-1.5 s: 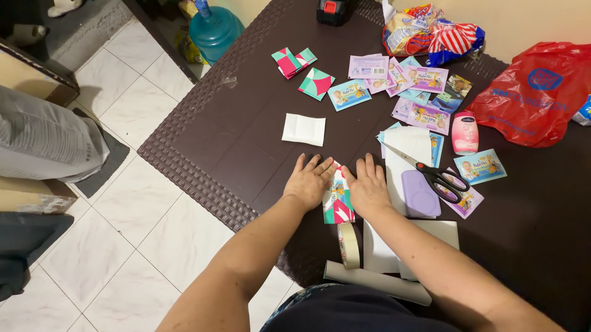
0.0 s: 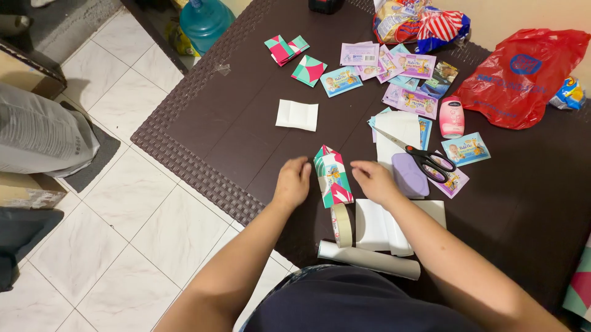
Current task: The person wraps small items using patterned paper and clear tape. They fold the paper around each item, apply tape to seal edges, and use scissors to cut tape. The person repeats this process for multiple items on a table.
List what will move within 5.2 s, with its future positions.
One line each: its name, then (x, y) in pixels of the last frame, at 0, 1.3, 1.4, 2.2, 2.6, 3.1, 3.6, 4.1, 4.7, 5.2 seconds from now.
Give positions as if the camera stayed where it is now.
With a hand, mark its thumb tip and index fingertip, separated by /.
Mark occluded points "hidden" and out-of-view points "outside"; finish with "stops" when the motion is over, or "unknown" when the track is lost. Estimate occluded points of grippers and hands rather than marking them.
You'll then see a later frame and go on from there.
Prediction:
pink and green patterned paper packet: (333, 178) (337, 195) (333, 191) (331, 186) (335, 194) (335, 196) (338, 195) (340, 195) stops
left hand: (310, 162)/(307, 154) (331, 172)/(326, 168) (331, 171)/(327, 165) (323, 175)/(322, 169) (322, 184)/(325, 175) (322, 184)/(322, 174) (319, 185)/(326, 180) (325, 193)/(331, 185) (327, 198)/(333, 190) (339, 206)/(337, 196)
right hand: (354, 172)/(352, 164) (339, 175)/(338, 167) (339, 176)/(343, 174) (338, 176)/(338, 172) (348, 177)/(338, 175) (342, 182)/(335, 175) (346, 184)/(338, 180) (350, 187)/(340, 181) (351, 191)/(338, 184) (363, 200)/(342, 184)

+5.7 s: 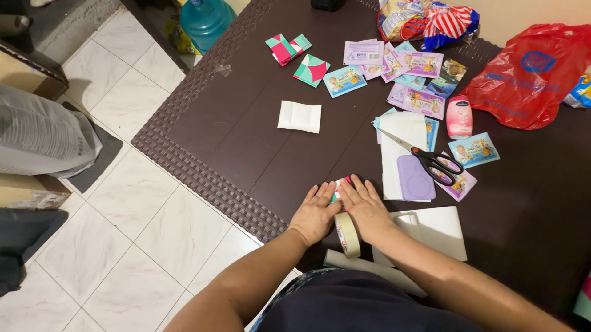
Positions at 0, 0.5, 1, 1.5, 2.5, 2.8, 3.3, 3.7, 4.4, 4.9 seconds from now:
pink and green patterned paper packet: (340, 193) (336, 200) (335, 202) (339, 191) (337, 180) stops
roll of clear tape: (347, 234) (347, 234) (347, 234) (347, 234) (347, 234) (344, 230) (345, 226) (346, 215) (349, 226) (346, 232)
left hand: (332, 214)/(337, 203) (330, 218)/(336, 204) (332, 222)/(334, 194) (336, 201)/(329, 181) (332, 191)/(334, 178) (333, 187)/(336, 174) (341, 203)/(338, 202) (332, 192)/(327, 193) (332, 189)/(332, 188) (340, 196)/(340, 197)
right hand: (348, 211)/(340, 186) (342, 209)/(337, 179) (338, 217)/(340, 179) (380, 203)/(358, 178) (355, 234)/(351, 204) (345, 237)/(345, 203) (340, 222)/(346, 192) (346, 229)/(346, 196) (355, 204)/(348, 196) (347, 208)/(344, 199)

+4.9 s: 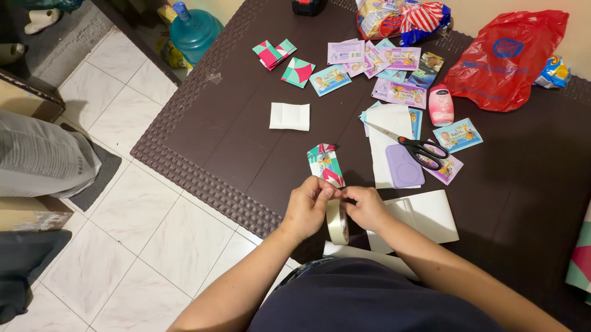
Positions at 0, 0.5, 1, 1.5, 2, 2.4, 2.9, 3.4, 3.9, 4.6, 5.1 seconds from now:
pink and green patterned paper packet: (325, 167) (325, 167) (325, 167) (325, 167) (325, 167) (325, 167) (325, 167) (325, 167) (325, 174) (331, 187) (328, 186)
roll of clear tape: (337, 221) (325, 217) (323, 212) (329, 216) (326, 219) (306, 188) (274, 174) stops
black-handled scissors: (410, 146) (406, 143) (406, 153) (383, 188) (407, 160) (414, 148) stops
left hand: (332, 190)/(332, 191) (335, 214)/(331, 186) (336, 209)/(326, 176) (341, 213)/(332, 179) (336, 214)/(327, 172) (307, 198)/(300, 164) (305, 195)/(296, 165) (325, 192)/(328, 166) (322, 154)/(320, 142) (337, 208)/(330, 181) (335, 198)/(332, 178)
right hand: (341, 203)/(338, 194) (413, 157)/(409, 146) (418, 170)/(417, 162) (396, 209)/(403, 194) (410, 180)/(423, 173) (419, 160)/(429, 152) (349, 175)/(348, 162) (337, 173)/(334, 172) (357, 169)/(359, 160) (342, 199)/(340, 159) (343, 197)/(339, 165)

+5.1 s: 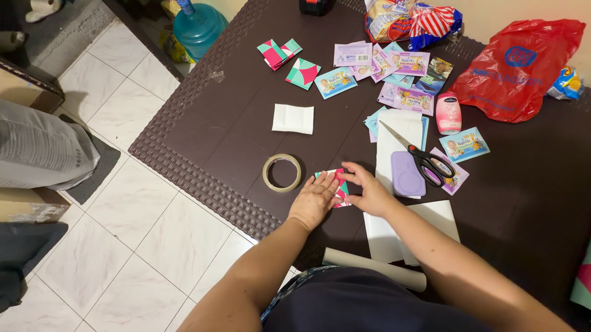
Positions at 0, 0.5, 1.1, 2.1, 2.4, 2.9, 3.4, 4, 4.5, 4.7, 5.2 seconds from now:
roll of clear tape: (282, 172) (282, 172) (282, 172) (282, 172) (282, 172) (282, 172) (282, 172) (282, 172) (282, 172) (282, 174) (310, 178)
left hand: (339, 200)/(337, 179) (336, 204)/(336, 195) (336, 205)/(334, 198) (336, 206)/(334, 201) (336, 206)/(334, 200) (336, 206)/(335, 200) (336, 207)/(337, 205) (337, 217)/(336, 208) (322, 226)/(324, 213) (287, 199)/(284, 180) (307, 195)/(309, 190)
right hand: (347, 199)/(345, 167) (347, 184)/(348, 183) (344, 187)/(346, 186) (342, 187)/(343, 186) (340, 192)/(344, 185) (335, 191)/(344, 167) (343, 179)/(353, 157) (341, 185)/(350, 159) (342, 183)/(348, 158) (339, 173)/(345, 155) (326, 191)/(316, 154)

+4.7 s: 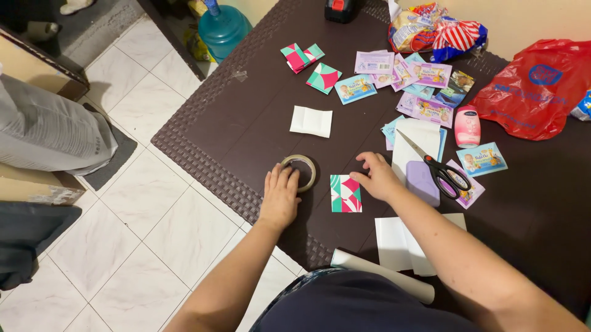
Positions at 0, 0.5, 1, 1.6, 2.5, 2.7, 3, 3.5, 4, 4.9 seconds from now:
roll of clear tape: (297, 173) (327, 178) (330, 183) (327, 179) (334, 162) (334, 162) (341, 160) (342, 180) (333, 192) (317, 192)
left hand: (298, 199)/(297, 180) (319, 197)/(322, 192) (324, 207)/(318, 168) (323, 201)/(316, 178) (327, 177)/(321, 156) (329, 177)/(320, 156) (328, 178)/(315, 153) (329, 177)/(335, 168) (323, 161)/(318, 161) (317, 186)/(304, 168)
right hand: (352, 177)/(359, 160) (339, 194)/(332, 156) (345, 180)/(335, 164) (339, 177)/(333, 157) (347, 164)/(343, 140) (348, 165)/(342, 147) (359, 160)/(353, 143) (358, 167)/(346, 156) (334, 189)/(329, 192) (448, 185)/(451, 169)

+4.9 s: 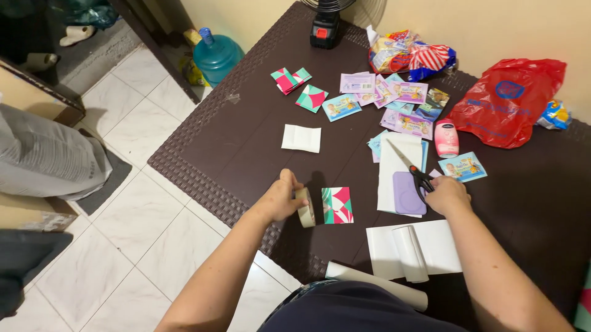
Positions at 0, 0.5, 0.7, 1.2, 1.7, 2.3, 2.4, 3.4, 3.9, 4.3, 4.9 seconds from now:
roll of clear tape: (305, 207) (306, 206) (308, 208) (309, 209) (286, 181) (277, 191) stops
black-handled scissors: (417, 176) (369, 184) (357, 189) (354, 193) (404, 165) stops
left hand: (305, 201)/(292, 184) (308, 202)/(297, 181) (310, 204)/(299, 183) (312, 205)/(300, 181) (289, 200)/(286, 176) (320, 199)/(320, 181) (320, 199)/(320, 180) (328, 226)/(321, 194) stops
right hand: (430, 197)/(433, 183) (384, 201)/(383, 184) (372, 204)/(374, 187) (376, 200)/(374, 195) (410, 179)/(419, 176) (330, 183)/(328, 182) (330, 184)/(328, 184) (329, 201)/(331, 205) stops

